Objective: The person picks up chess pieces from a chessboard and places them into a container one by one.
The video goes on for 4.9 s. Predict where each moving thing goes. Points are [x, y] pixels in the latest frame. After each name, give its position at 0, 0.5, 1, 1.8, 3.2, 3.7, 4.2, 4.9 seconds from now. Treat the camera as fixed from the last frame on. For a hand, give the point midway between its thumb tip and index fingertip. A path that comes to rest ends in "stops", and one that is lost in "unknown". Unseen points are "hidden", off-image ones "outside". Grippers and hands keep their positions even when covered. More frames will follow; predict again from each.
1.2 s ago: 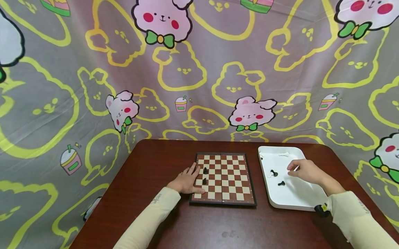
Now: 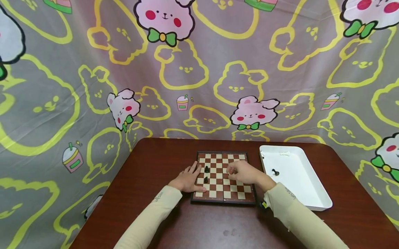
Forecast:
black chess piece: [206, 180] [206, 180] [206, 180] [206, 180] [247, 168] [269, 164] [278, 167] [277, 170]
right hand: [228, 176] [214, 181] [210, 182] [208, 182] [246, 168] [269, 164] [278, 167] [277, 171]

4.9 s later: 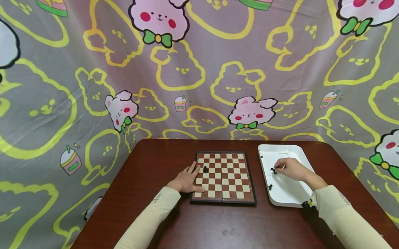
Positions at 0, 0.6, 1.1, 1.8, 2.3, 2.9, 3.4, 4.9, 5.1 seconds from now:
black chess piece: [275, 169] [275, 170] [276, 169] [275, 183] stops
black chess piece: [206, 169] [206, 169] [206, 169] [206, 169] [206, 169] [206, 169] [205, 169] [243, 160] [252, 159]
right hand: [275, 170] [275, 171] [277, 170] [263, 164] [232, 166] [209, 169] [203, 170] [242, 161] [251, 159]

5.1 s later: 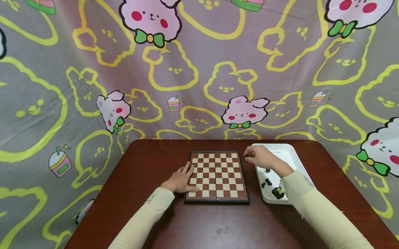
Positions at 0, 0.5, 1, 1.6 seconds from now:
black chess piece: [245, 158] [263, 160] [272, 168] [270, 176]
right hand: [245, 158] [263, 159] [271, 168] [275, 171]

